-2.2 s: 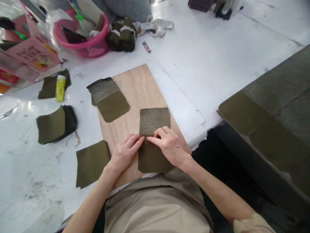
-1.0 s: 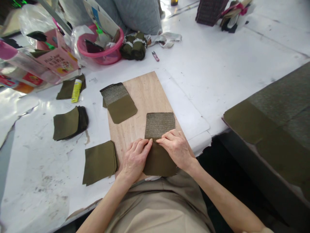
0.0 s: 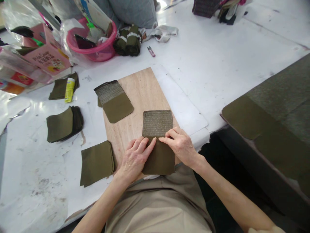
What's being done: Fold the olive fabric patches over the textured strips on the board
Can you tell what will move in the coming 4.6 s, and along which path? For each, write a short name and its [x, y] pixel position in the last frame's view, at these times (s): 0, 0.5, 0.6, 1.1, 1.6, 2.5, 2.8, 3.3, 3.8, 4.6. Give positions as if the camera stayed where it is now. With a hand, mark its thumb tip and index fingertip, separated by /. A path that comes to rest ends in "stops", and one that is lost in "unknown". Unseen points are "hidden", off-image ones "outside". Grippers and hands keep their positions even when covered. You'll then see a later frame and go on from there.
olive fabric patch with textured strip: [159, 157] [161, 158] [161, 158] [162, 158] [162, 158] [159, 157] [157, 156] [161, 160] [159, 161] [95, 160]
left hand: [147, 150]/[155, 139] [150, 149]/[158, 139] [151, 149]/[159, 139] [155, 148]/[164, 139] [157, 148]/[167, 139] [146, 149]/[152, 141] [138, 149]/[140, 147] [159, 144]/[157, 141] [158, 143]/[157, 142] [80, 163]/[81, 160]
right hand: [163, 141]/[159, 140] [168, 141]/[163, 139] [168, 141]/[164, 139] [173, 141]/[169, 140] [177, 142]/[170, 139] [178, 144]/[171, 139] [175, 140]/[171, 138] [165, 142]/[167, 144] [161, 147]/[168, 144] [163, 147]/[164, 142]

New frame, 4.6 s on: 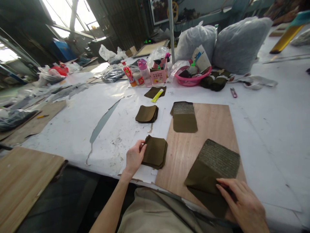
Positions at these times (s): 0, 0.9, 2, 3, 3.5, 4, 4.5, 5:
olive fabric patch with textured strip: [211, 178] [211, 178] [208, 189] [209, 189] [205, 188] stops
left hand: [146, 145]/[146, 144] [146, 146]/[144, 138] [200, 171]/[203, 170] [207, 169]/[204, 168] [206, 168]/[203, 167] [201, 163]/[203, 165] [198, 163]/[204, 165] [197, 165]/[203, 165]
right hand: [219, 188]/[219, 182] [221, 187]/[219, 186] [213, 176]/[215, 174] [232, 188]/[236, 189] [213, 171]/[210, 170] [214, 173]/[209, 167] [213, 173]/[206, 165] [212, 173]/[205, 165]

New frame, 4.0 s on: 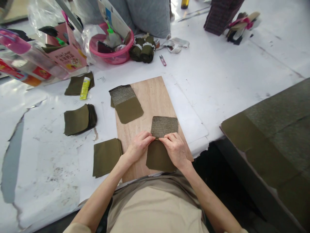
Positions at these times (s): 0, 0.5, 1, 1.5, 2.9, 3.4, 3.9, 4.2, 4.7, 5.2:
left hand: [152, 140]/[155, 140] [150, 142]/[155, 140] [150, 143]/[155, 140] [150, 143]/[155, 140] [152, 146]/[158, 140] [152, 147]/[158, 140] [153, 148]/[160, 140] [155, 148]/[163, 140] [156, 147]/[164, 140] [157, 147]/[166, 140]
right hand: [163, 142]/[159, 140] [163, 142]/[156, 139] [162, 142]/[156, 139] [162, 143]/[156, 139] [164, 142]/[162, 140] [166, 142]/[162, 141] [167, 142]/[163, 140] [168, 143]/[165, 141] [172, 142]/[169, 141] [172, 142]/[169, 142]

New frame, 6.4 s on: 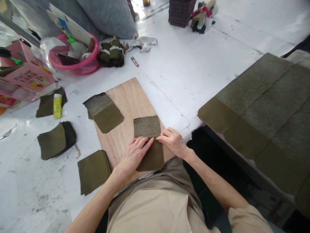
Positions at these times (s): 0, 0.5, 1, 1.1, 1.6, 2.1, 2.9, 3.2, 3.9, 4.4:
olive fabric patch with textured strip: [153, 156] [153, 157] [156, 144] [157, 151] [153, 156] stops
left hand: [146, 148]/[153, 139] [145, 147]/[154, 139] [152, 141]/[157, 138] [151, 143]/[156, 137] [149, 148]/[155, 139] [149, 148]/[156, 139] [149, 148]/[156, 138] [150, 147]/[157, 138] [150, 146]/[158, 138] [151, 147]/[160, 138]
right hand: [159, 140]/[158, 140] [161, 141]/[157, 141] [163, 137]/[160, 141] [163, 138]/[160, 141] [161, 140]/[158, 139] [163, 140]/[158, 139] [164, 140]/[158, 138] [164, 141]/[159, 138] [165, 140]/[161, 138] [166, 139]/[161, 137]

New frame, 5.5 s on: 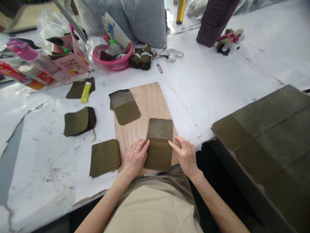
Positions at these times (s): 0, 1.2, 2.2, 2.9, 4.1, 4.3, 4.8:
olive fabric patch with textured strip: [158, 155] [158, 158] [107, 154] [105, 156] [102, 158] stops
olive fabric patch with textured strip: hidden hidden [157, 145] [157, 145] [154, 162] stops
left hand: [144, 150]/[150, 141] [153, 148]/[155, 142] [94, 157]/[91, 151] [95, 159]/[91, 154] [147, 154]/[150, 151] [149, 148]/[152, 143] [151, 148]/[155, 144]
right hand: [177, 147]/[169, 142] [159, 147]/[161, 150] [163, 145]/[162, 143] [163, 147]/[161, 146] [156, 148]/[157, 147] stops

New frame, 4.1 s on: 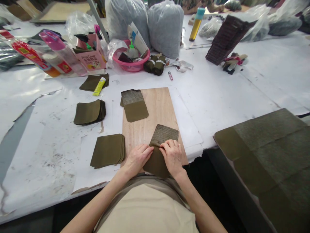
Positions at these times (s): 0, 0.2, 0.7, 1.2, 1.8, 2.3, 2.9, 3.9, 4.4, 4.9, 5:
left hand: [151, 152]/[154, 150] [154, 147]/[156, 143] [156, 148]/[160, 144] [155, 146]/[155, 145] [156, 146]/[154, 146] [156, 147]/[154, 145] [155, 145]/[152, 141] [151, 145]/[155, 144] stops
right hand: [161, 148]/[161, 148] [160, 148]/[161, 150] [162, 149]/[161, 148] [162, 149]/[161, 150] [164, 149]/[166, 146] [166, 151]/[169, 147] [159, 147]/[159, 146] [161, 147]/[157, 144] stops

